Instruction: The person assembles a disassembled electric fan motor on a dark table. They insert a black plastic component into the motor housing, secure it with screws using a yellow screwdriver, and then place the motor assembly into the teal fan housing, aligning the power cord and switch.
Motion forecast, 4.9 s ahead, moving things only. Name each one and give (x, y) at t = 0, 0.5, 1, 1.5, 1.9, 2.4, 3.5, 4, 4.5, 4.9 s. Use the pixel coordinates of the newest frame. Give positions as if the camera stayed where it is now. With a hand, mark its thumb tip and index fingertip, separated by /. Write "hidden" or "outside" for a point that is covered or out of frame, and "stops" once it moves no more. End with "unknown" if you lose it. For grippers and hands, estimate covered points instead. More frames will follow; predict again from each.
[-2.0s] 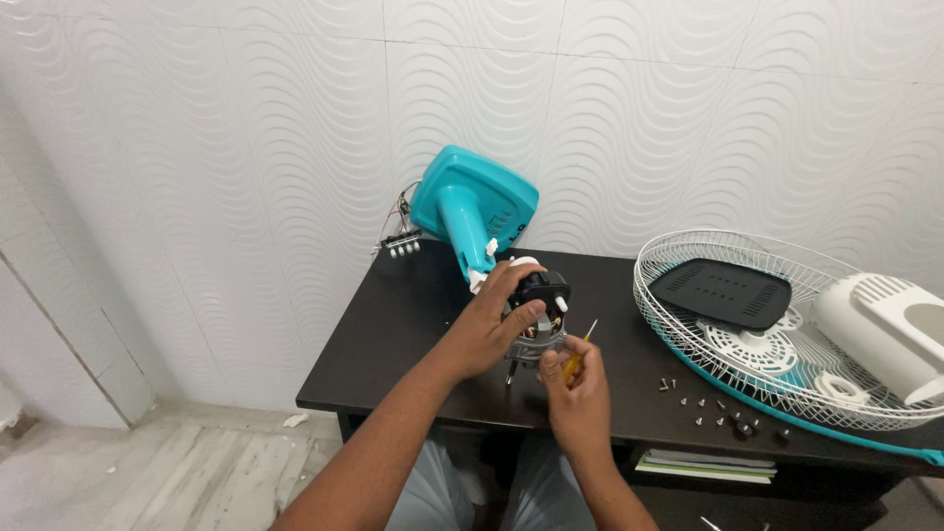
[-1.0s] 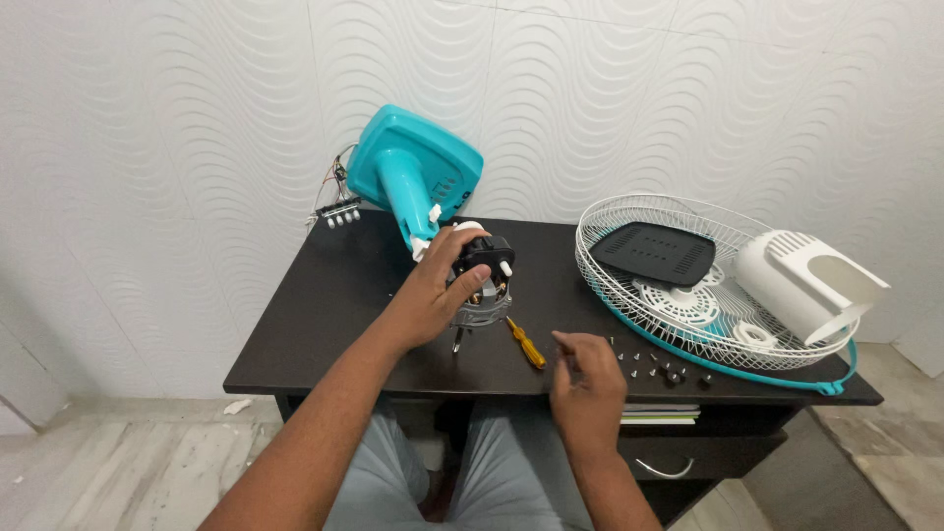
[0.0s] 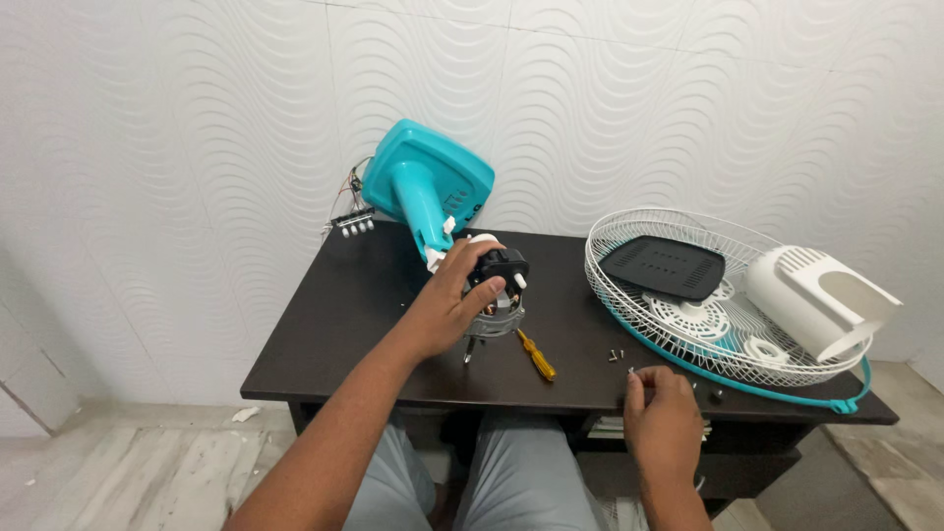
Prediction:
small metal screw: (631, 372) (524, 303) (486, 272) (491, 270) (489, 271) hidden hidden hidden (483, 266) (483, 267)
right hand: (633, 373)/(643, 377) (532, 311)/(537, 298) (498, 285)/(500, 269) (505, 283)/(506, 267) (500, 283)/(504, 255) (502, 278)/(499, 263) (501, 285)/(497, 256) (504, 275)/(496, 256) (504, 277)/(507, 265) (504, 275)/(510, 265)

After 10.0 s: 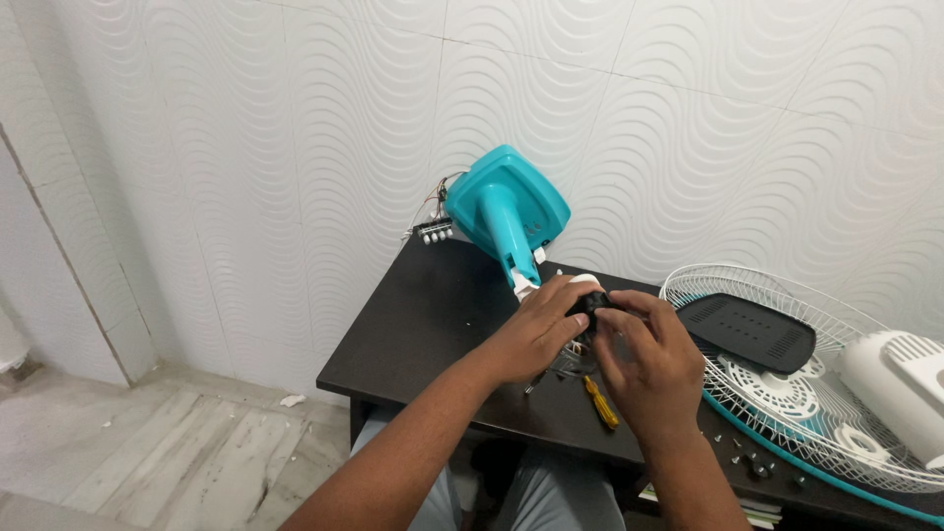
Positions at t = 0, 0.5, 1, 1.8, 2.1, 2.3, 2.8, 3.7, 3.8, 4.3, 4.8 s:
yellow screwdriver: (599, 401) (599, 401) (599, 401) (599, 401) (598, 397) (593, 393) (666, 385) (649, 361) (646, 360) (642, 354) (643, 350)
right hand: (595, 324)/(602, 311) (595, 315)/(608, 308) (595, 319)/(604, 307) (618, 397)/(628, 385) (590, 396)/(621, 375) (595, 404)/(607, 395) (664, 402)/(685, 384) (640, 371)/(655, 351) (638, 374)/(652, 357) (636, 358)/(649, 352) (644, 351)/(665, 353)

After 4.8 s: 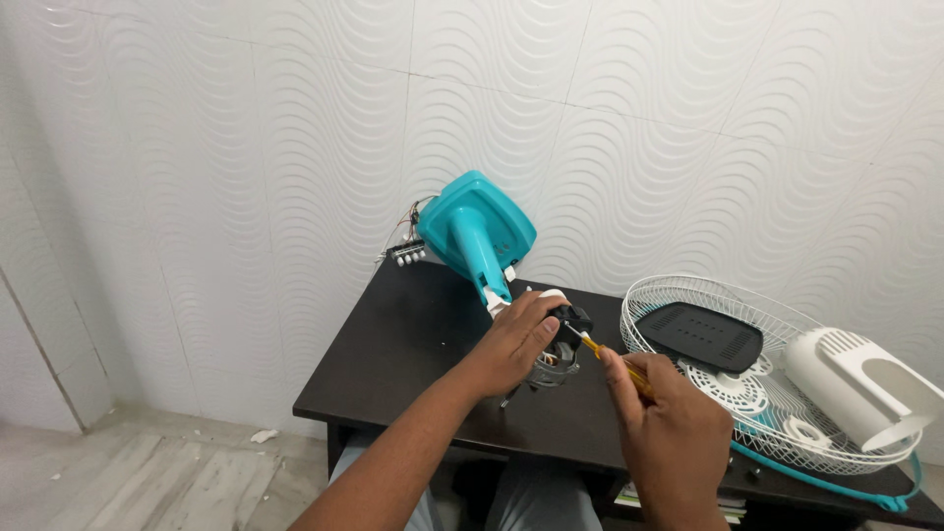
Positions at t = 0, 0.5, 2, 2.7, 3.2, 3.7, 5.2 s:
left hand: (553, 321)/(564, 304) (552, 321)/(565, 307) (554, 323)/(564, 304) (555, 321)/(565, 302) (556, 321)/(566, 305) (556, 322)/(566, 304) (581, 377)/(570, 304)
right hand: (610, 361)/(629, 362) (621, 371)/(639, 401) (613, 377)/(636, 369) (604, 369)/(636, 348) (597, 371)/(611, 355) (591, 372)/(609, 363) (594, 371)/(614, 362)

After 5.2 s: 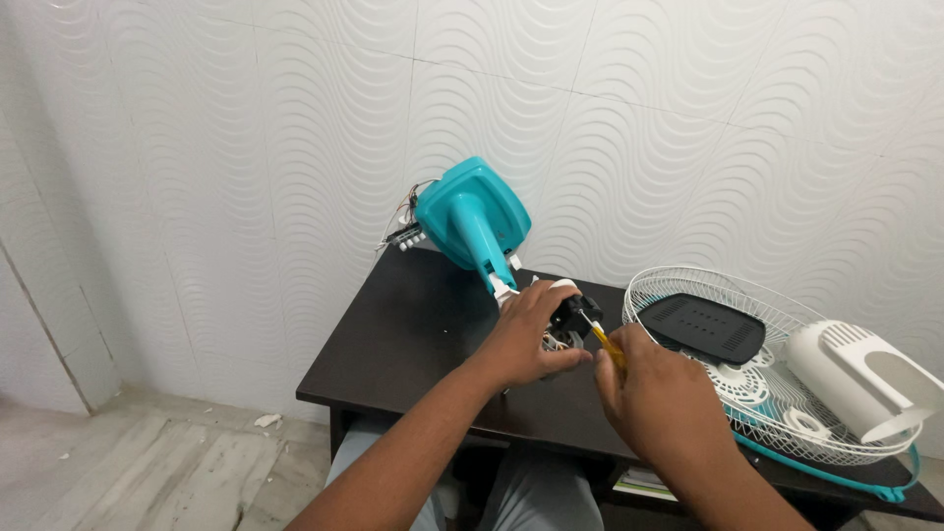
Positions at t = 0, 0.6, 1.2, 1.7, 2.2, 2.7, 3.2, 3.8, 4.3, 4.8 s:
yellow screwdriver: (608, 344) (606, 335) (600, 331) (604, 332) (596, 325) (601, 330) (602, 331) (658, 384) (616, 381) (638, 385)
right hand: (600, 359)/(619, 351) (611, 347)/(614, 349) (607, 353)/(619, 355) (616, 335)/(608, 348) (611, 361)/(612, 341) (606, 338)/(610, 349) (613, 336)/(602, 336) (664, 403)/(665, 374) (609, 393)/(621, 392) (551, 398)/(586, 331)

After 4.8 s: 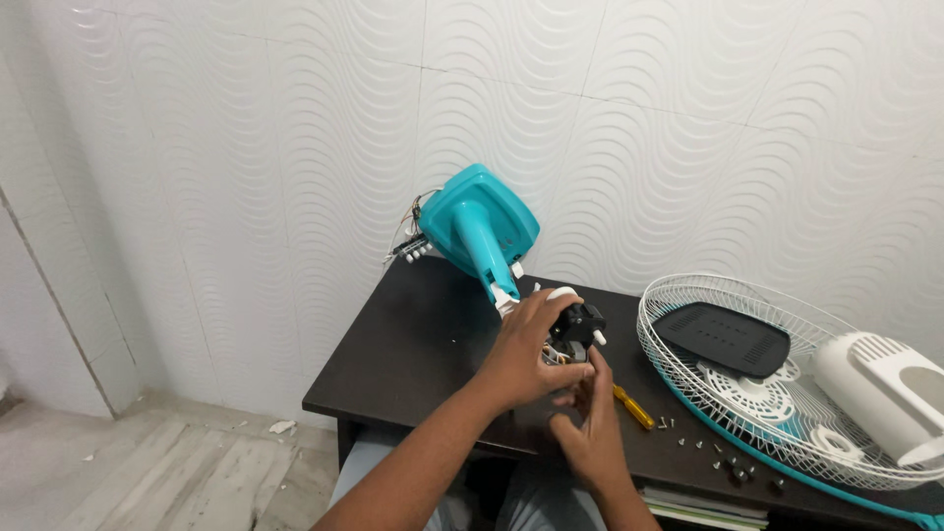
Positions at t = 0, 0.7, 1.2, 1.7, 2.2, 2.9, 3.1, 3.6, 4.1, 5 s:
teal fan stand with motor: (485, 260) (473, 256) (479, 264) (480, 265) (475, 271) (464, 279) (462, 280) (456, 289) (448, 300) (468, 300)
left hand: (586, 376)/(575, 297) (580, 378)/(575, 299) (464, 324)/(442, 284) (421, 310)/(371, 280) (378, 296)/(352, 282) (368, 299)/(343, 282) (369, 296)/(344, 278) (375, 287)/(356, 270) (361, 300)/(348, 276) (482, 368)/(449, 310)
right hand: (553, 411)/(589, 341) (542, 378)/(594, 340) (543, 377)/(590, 339) (595, 363)/(593, 344) (615, 352)/(587, 350) (619, 352)/(575, 348) (616, 347)/(571, 348) (604, 336)/(560, 348) (590, 322)/(566, 360) (597, 345)/(620, 321)

